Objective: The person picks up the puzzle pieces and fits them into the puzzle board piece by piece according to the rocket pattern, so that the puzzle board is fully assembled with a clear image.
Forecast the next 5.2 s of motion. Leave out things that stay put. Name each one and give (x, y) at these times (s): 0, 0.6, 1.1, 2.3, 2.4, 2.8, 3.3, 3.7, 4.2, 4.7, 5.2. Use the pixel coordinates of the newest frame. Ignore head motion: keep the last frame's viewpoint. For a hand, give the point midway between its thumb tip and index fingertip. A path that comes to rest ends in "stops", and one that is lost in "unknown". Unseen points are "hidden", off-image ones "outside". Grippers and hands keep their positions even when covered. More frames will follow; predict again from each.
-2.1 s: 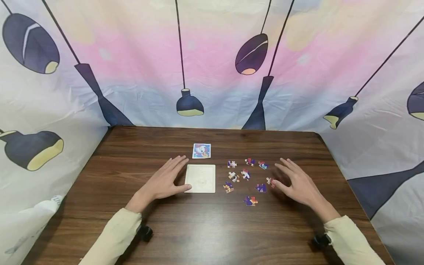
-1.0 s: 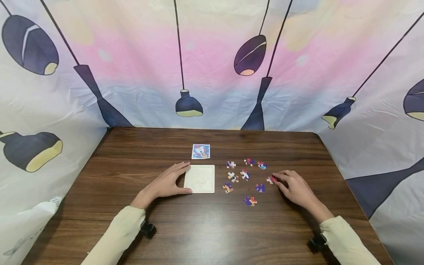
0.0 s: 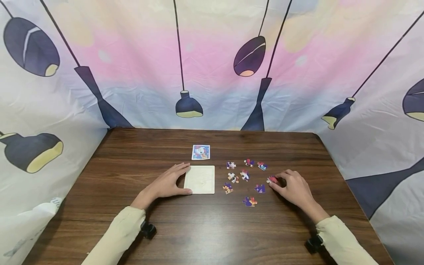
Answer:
red and white puzzle piece: (272, 180) (271, 178) (260, 173) (217, 168) (213, 168) (201, 170) (195, 172) stops
right hand: (269, 181) (268, 179) (257, 173) (212, 168) (208, 168) (196, 170) (189, 172) (189, 173) (187, 173) (191, 169) (212, 164)

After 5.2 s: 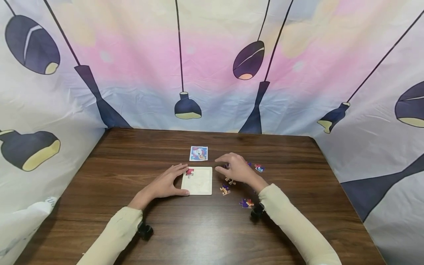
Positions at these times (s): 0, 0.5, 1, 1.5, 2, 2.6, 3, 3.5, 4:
white, red and navy puzzle piece: (241, 177) (241, 177) (241, 177) (242, 177) (243, 177) (242, 177) (243, 176) (238, 172) (225, 171)
right hand: (210, 165) (232, 163) (239, 173) (237, 177) (240, 176) (239, 179) (240, 176) (235, 172) (221, 171)

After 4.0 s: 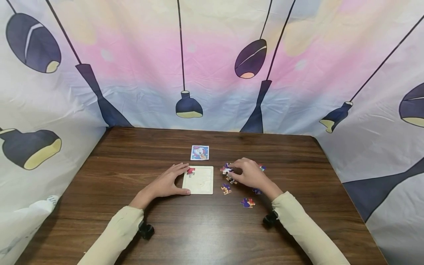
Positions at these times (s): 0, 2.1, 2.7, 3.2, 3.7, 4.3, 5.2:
white, red and navy puzzle piece: (226, 170) (198, 171) stops
right hand: (222, 171) (193, 172) (193, 173) (200, 170) (219, 168) (232, 172) (243, 165)

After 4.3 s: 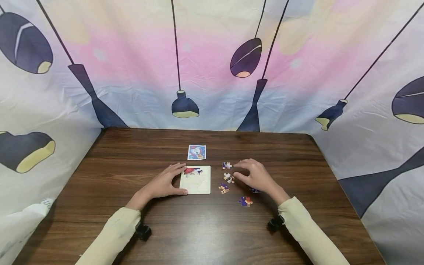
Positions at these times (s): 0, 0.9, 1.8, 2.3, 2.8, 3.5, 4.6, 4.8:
right hand: (229, 171) (240, 164) (246, 171) (248, 186) stops

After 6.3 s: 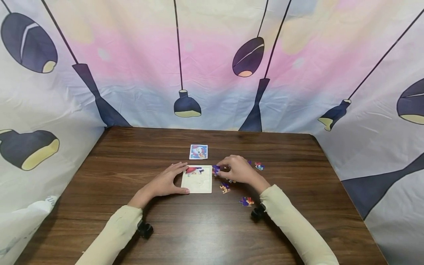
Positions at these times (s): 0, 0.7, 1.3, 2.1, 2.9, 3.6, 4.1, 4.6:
dark purple puzzle piece: (217, 170) (206, 171) stops
right hand: (212, 171) (201, 171) (199, 172) (200, 170) (224, 163) stops

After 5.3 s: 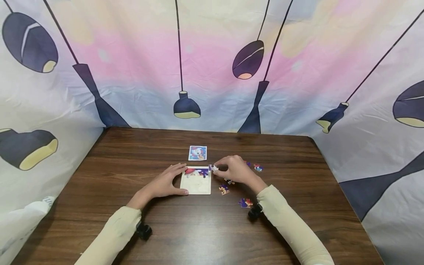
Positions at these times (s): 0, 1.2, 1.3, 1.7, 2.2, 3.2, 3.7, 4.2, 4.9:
purple and white puzzle piece: (213, 169) (188, 178) stops
right hand: (208, 170) (183, 179) (183, 179) (183, 180) (182, 180) (204, 171) (220, 173) (225, 177) (226, 178)

